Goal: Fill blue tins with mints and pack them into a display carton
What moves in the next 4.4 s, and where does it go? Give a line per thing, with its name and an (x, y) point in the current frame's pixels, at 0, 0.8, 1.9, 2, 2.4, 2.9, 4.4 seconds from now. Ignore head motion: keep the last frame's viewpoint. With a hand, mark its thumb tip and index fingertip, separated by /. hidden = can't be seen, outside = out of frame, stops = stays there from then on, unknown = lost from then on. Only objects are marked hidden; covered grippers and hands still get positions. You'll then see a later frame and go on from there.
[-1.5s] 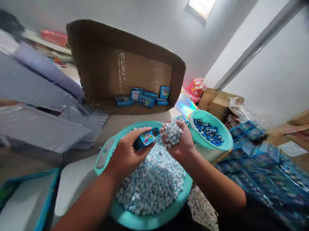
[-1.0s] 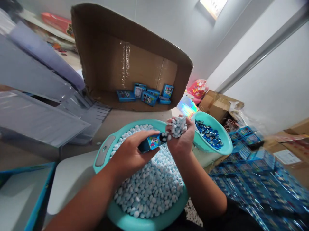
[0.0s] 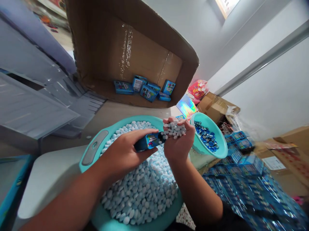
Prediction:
blue mint tin: (149, 141) (149, 142) (150, 141) (149, 141) (149, 139) (146, 136) (149, 134)
handful of mints: (174, 130) (173, 133) (169, 137) (167, 138) hidden hidden hidden
left hand: (157, 149)/(158, 132) (158, 151)/(160, 132) (158, 150)/(158, 132) (158, 149)/(157, 131) (157, 147)/(157, 128) (156, 143)/(153, 126) (155, 140)/(150, 125)
right hand: (185, 122)/(180, 127) (183, 126)/(178, 132) (177, 128)/(169, 138) (175, 129)/(166, 138) (171, 125)/(153, 131) (155, 128)/(154, 127) (137, 171)/(137, 151)

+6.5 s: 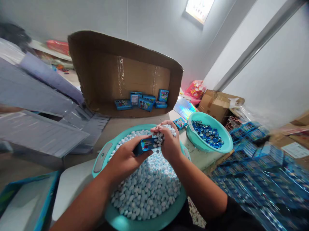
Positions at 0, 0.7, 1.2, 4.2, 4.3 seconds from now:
blue mint tin: (147, 145) (149, 147) (143, 146) hidden outside
left hand: (153, 151)/(152, 137) (151, 153)/(152, 139) (150, 149)/(148, 136) outside outside
right hand: (160, 126)/(162, 125) (159, 130)/(162, 130) (168, 135)/(170, 134) (152, 168)/(154, 167) (152, 167)/(153, 167)

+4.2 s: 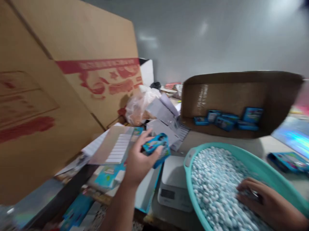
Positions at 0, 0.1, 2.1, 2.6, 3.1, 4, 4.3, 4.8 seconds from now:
blue mint tin: (157, 148) (155, 143) hidden (175, 160) stops
blue mint tin: (288, 162) (288, 162) (281, 144) (231, 156) (244, 173) (225, 155) (225, 155) (233, 170)
handful of mints: hidden hidden hidden hidden hidden (233, 179) (249, 181) (262, 150)
right hand: (237, 194)/(239, 194) (238, 192)/(239, 194) (265, 148)/(283, 138) (247, 174)/(247, 154) (232, 195)/(228, 172) (227, 189)/(223, 172) (234, 183)/(233, 176) (247, 141)/(252, 142)

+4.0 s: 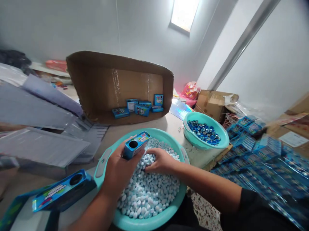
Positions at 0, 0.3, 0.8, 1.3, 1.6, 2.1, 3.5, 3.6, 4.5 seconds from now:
blue mint tin: (137, 144) (135, 146) (143, 155) (143, 155) (142, 155) (141, 155) (142, 155) (141, 155) (144, 153)
handful of mints: (148, 160) (154, 156) (153, 131) (153, 132) (151, 133) (148, 144) (145, 148) (145, 148) hidden
left hand: (144, 148)/(138, 140) (144, 151)/(138, 146) (148, 158)/(148, 148) (148, 158)/(148, 147) (147, 158)/(148, 151) (148, 158)/(149, 153) (150, 155)/(147, 143) (150, 154)/(147, 142) (151, 155)/(145, 145)
right hand: (144, 171)/(140, 158) (145, 166)/(144, 160) (142, 128)/(147, 127) (139, 131)/(146, 130) (136, 134)/(145, 133) (143, 128)/(152, 133) (146, 124)/(150, 143) (145, 124)/(147, 144) (154, 145)/(151, 145)

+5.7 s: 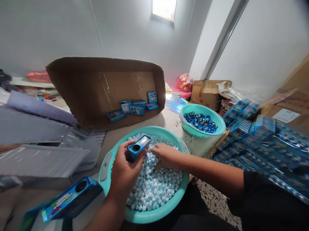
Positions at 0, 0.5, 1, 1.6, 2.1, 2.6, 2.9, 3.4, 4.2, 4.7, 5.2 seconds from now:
handful of mints: hidden (156, 156) (142, 123) (136, 127) (136, 128) (137, 130) (138, 132) (137, 136) (136, 140) (137, 142) hidden
right hand: (153, 171)/(149, 154) (154, 163)/(149, 160) (133, 118)/(136, 119) (129, 119)/(132, 119) (130, 119)/(132, 120) (131, 121)/(133, 121) (132, 122)/(133, 122) (133, 124)/(134, 125) (127, 130)/(129, 130) (130, 122)/(125, 130) (130, 127)/(115, 140)

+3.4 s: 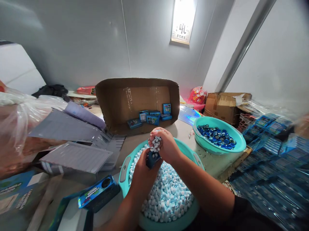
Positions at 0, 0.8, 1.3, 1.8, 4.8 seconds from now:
blue mint tin: (153, 159) (152, 159) (153, 159) (152, 159) (98, 204)
right hand: (153, 132)/(154, 133) (148, 137)/(150, 138) (152, 130)/(147, 137) (153, 135)/(139, 145) outside/(86, 204)

